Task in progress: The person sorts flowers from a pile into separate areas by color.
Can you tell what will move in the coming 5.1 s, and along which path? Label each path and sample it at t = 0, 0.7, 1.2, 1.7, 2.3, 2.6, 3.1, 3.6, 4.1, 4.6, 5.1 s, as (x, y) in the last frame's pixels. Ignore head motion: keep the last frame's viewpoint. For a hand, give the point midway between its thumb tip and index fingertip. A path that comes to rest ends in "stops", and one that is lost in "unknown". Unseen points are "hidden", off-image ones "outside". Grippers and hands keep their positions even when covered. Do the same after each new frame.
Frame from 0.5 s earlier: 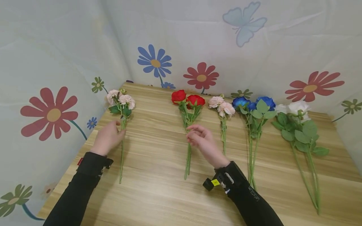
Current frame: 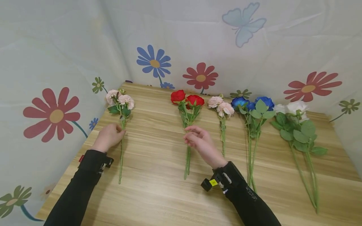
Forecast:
pink carnation stem with leaves: (123, 117) (123, 117) (131, 110) (153, 106) (177, 105) (184, 106) (196, 106) (220, 108) (222, 117) stops
left hand: (127, 131) (128, 133) (136, 128) (158, 125) (182, 124) (191, 125) (200, 124) (193, 123) (190, 125) stops
right hand: (188, 132) (187, 133) (190, 134) (194, 137) (189, 145) (189, 149) (199, 148) (219, 148) (225, 155) stops

